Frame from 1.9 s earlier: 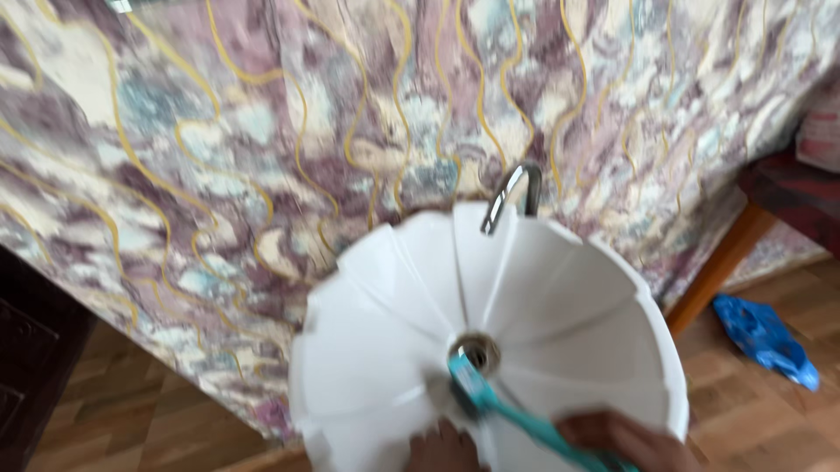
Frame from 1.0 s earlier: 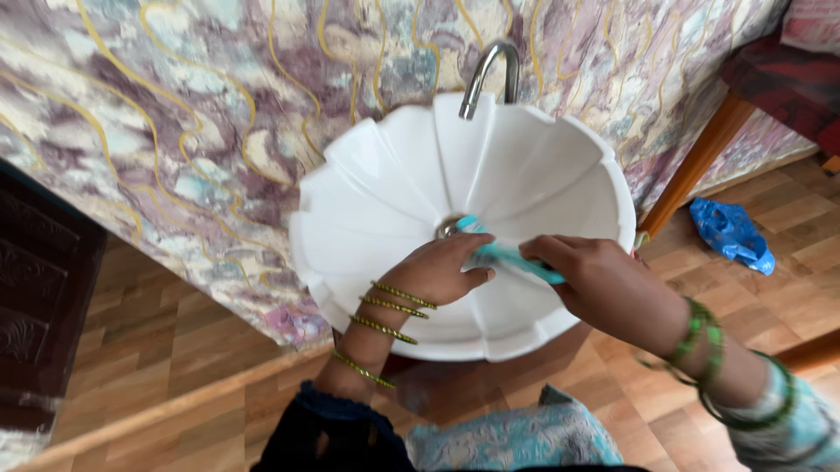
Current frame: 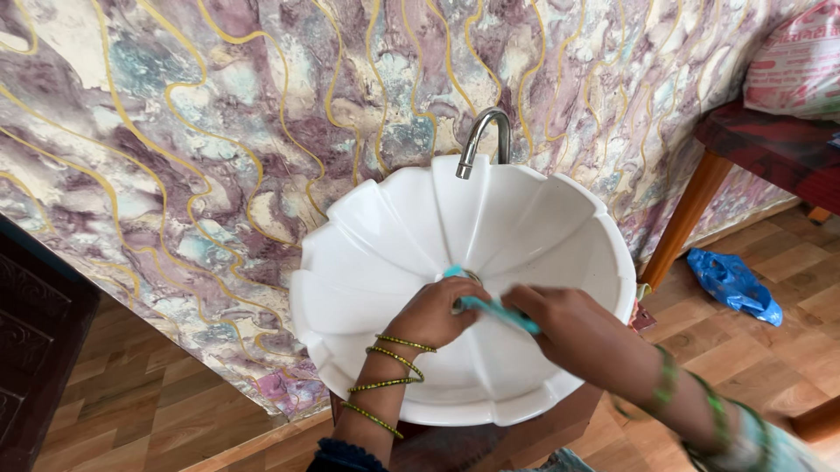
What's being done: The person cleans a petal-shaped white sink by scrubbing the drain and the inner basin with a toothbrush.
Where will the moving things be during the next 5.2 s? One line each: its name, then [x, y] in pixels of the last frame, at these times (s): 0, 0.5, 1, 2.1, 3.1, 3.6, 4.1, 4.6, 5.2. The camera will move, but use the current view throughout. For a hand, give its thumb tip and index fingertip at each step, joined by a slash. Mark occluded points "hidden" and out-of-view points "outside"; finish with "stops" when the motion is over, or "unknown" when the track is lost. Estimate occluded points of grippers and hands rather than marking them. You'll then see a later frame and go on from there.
teal scrubbing toothbrush: [488, 305] [483, 294] [484, 293] [497, 299] [490, 290] [485, 279] [475, 296] [471, 307] [468, 289]
left hand: [477, 318]/[487, 298] [462, 307]/[472, 293] [449, 296]/[467, 290] [432, 304]/[446, 288] [429, 314]/[441, 292] [431, 314]/[441, 290] [424, 317]/[432, 299] [425, 320]/[431, 310] [424, 316]/[429, 301]
right hand: [530, 326]/[507, 302] [523, 319]/[496, 299] [519, 317]/[497, 294] [542, 323]/[515, 298] [530, 313]/[504, 289] [516, 305]/[494, 287] [512, 325]/[492, 308] [518, 330]/[487, 309] [507, 314]/[481, 301]

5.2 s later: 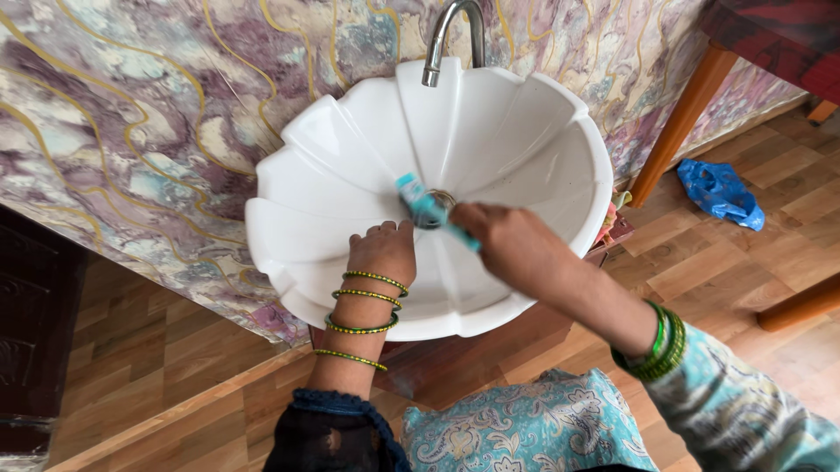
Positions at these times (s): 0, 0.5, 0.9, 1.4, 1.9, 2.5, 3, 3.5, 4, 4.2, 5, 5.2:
teal scrubbing toothbrush: [437, 214] [430, 219] [463, 256] [456, 253] [448, 240] [452, 248] [471, 225] [461, 208] [461, 209] [478, 264] [445, 217] [477, 230]
left hand: [400, 248]/[405, 232] [400, 245]/[404, 220] [402, 252]/[406, 239] [405, 252]/[406, 228] [405, 248]/[403, 219] [398, 245]/[393, 211] [398, 243]/[394, 219] [392, 248]/[392, 221] [401, 246]/[404, 227] [408, 245]/[411, 228] [398, 252]/[403, 232] [400, 250]/[405, 231]
right hand: [481, 239]/[452, 226] [473, 249]/[452, 231] [509, 284]/[478, 253] [491, 283]/[467, 256] [483, 267]/[456, 235] [500, 263]/[470, 239] [512, 251]/[484, 222] [497, 229]/[468, 205] [497, 233]/[468, 208] [540, 285]/[500, 255] [475, 241]/[452, 226] [523, 253]/[492, 229]

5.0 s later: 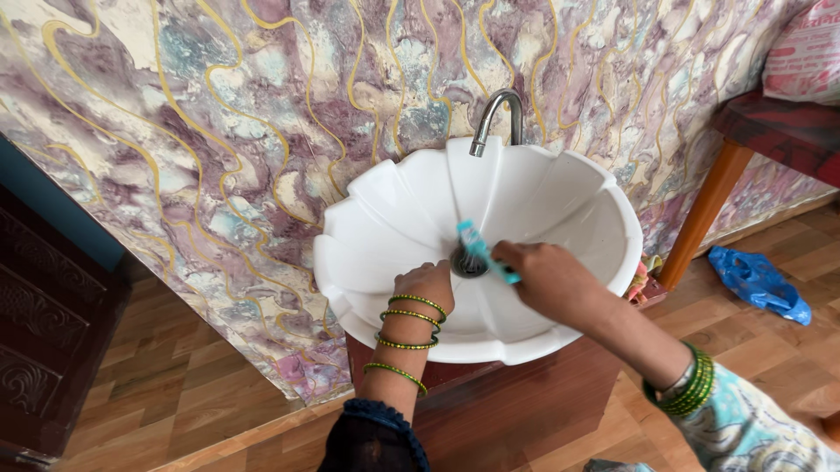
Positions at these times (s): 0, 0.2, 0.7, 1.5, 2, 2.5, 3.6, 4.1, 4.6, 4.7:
teal scrubbing toothbrush: [488, 256] [517, 267] [509, 245] [517, 300] [532, 295] [530, 272] [501, 246] [483, 255] [478, 274] [479, 275]
left hand: [437, 289]/[442, 272] [439, 287]/[443, 272] [434, 287]/[438, 272] [434, 291]/[438, 278] [438, 290]/[441, 270] [439, 288]/[444, 260] [432, 285]/[434, 260] [487, 274]/[485, 258] [469, 282]/[485, 275] [475, 292]/[484, 278]
right hand: [514, 278]/[494, 264] [557, 290]/[530, 267] [539, 270]/[514, 248] [569, 323]/[534, 293] [574, 322]/[546, 287] [562, 302]/[540, 272] [520, 272]/[503, 251] [496, 274]/[489, 253] [534, 262]/[539, 235] [545, 249]/[550, 224]

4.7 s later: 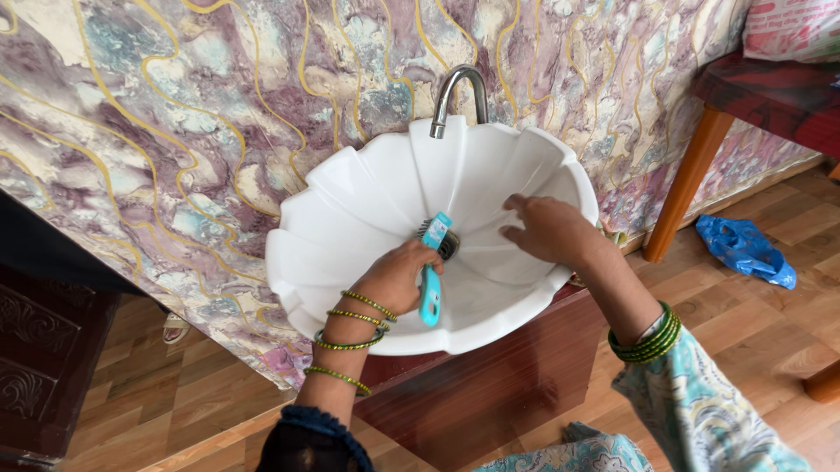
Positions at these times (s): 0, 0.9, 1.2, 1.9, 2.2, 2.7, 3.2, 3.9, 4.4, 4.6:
teal scrubbing toothbrush: [432, 266] [398, 257] [425, 248] [421, 259] [416, 251] [401, 251] [398, 257] [406, 280] [389, 270] [414, 272]
left hand: [429, 284]/[437, 269] [419, 278]/[408, 266] [429, 269]/[438, 255] [436, 281]/[430, 272] [427, 269]/[433, 257] [410, 268]/[418, 252] [406, 276]/[415, 258] [424, 305]/[417, 292] [405, 292]/[399, 280] [424, 295]/[419, 283]
right hand: [498, 236]/[503, 211] [497, 221]/[502, 210] [498, 217]/[505, 209] [496, 222]/[503, 217] [490, 241]/[496, 227] [491, 258]/[490, 237] [490, 258]/[489, 238] [458, 281]/[457, 263] [476, 270]/[469, 260] [475, 266]/[470, 257]

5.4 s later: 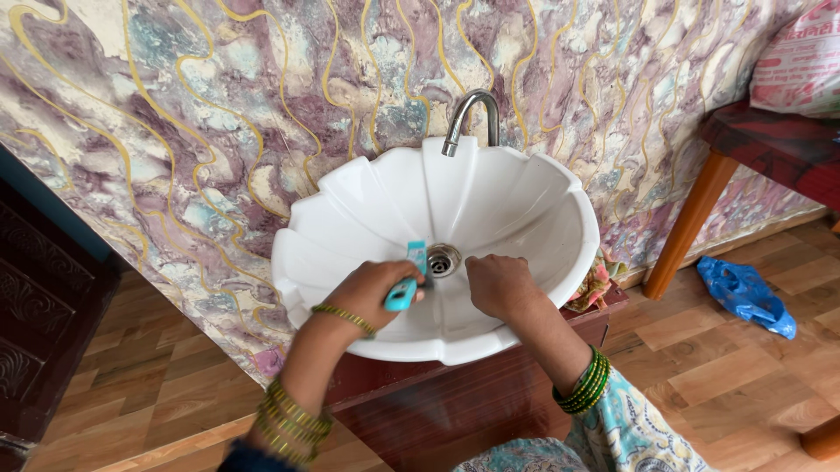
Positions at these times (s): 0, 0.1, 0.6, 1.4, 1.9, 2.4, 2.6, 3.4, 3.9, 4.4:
teal scrubbing toothbrush: [411, 275] [412, 289] [398, 289] [415, 281] [420, 284] [414, 284] [419, 272] [406, 288] [410, 286] [410, 272]
left hand: [426, 296]/[421, 283] [421, 313]/[417, 296] [412, 312]/[408, 296] [426, 298]/[423, 284] [434, 300]/[430, 289] [426, 303]/[421, 290] [436, 286]/[432, 275] [415, 311]/[410, 299] [422, 307]/[417, 294] [423, 290]/[416, 281]

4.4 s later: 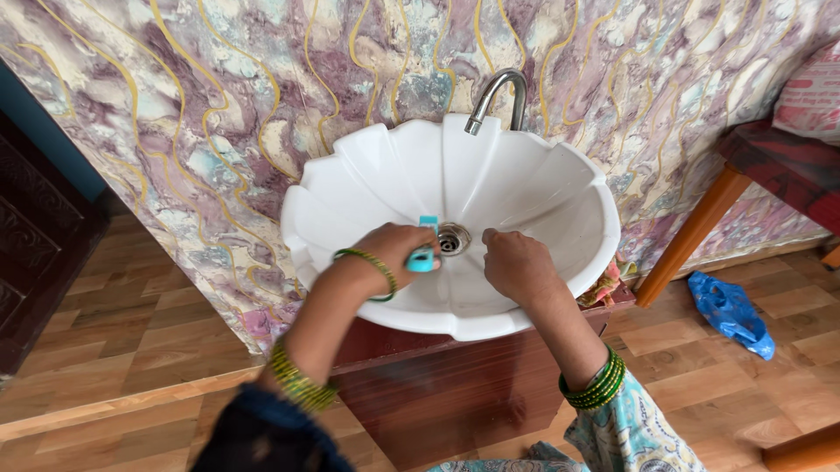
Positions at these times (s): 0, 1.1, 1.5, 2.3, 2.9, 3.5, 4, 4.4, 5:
teal scrubbing toothbrush: [424, 245] [405, 249] [436, 240] [408, 252] [426, 248] [442, 229] [452, 261] [466, 273] [454, 274]
left hand: [436, 265]/[429, 255] [416, 267]/[416, 255] [451, 255]/[448, 241] [414, 271]/[417, 258] [435, 264]/[438, 252] [464, 240]/[446, 215] [437, 291]/[434, 261] [423, 275]/[405, 290] [417, 277]/[390, 292]
right hand: [490, 256]/[491, 247] [489, 253]/[488, 241] [490, 253]/[488, 241] [490, 247]/[490, 234] [490, 247]/[490, 235] [455, 270]/[437, 220] [462, 293]/[445, 266] [502, 298]/[479, 269] [486, 299]/[454, 272]

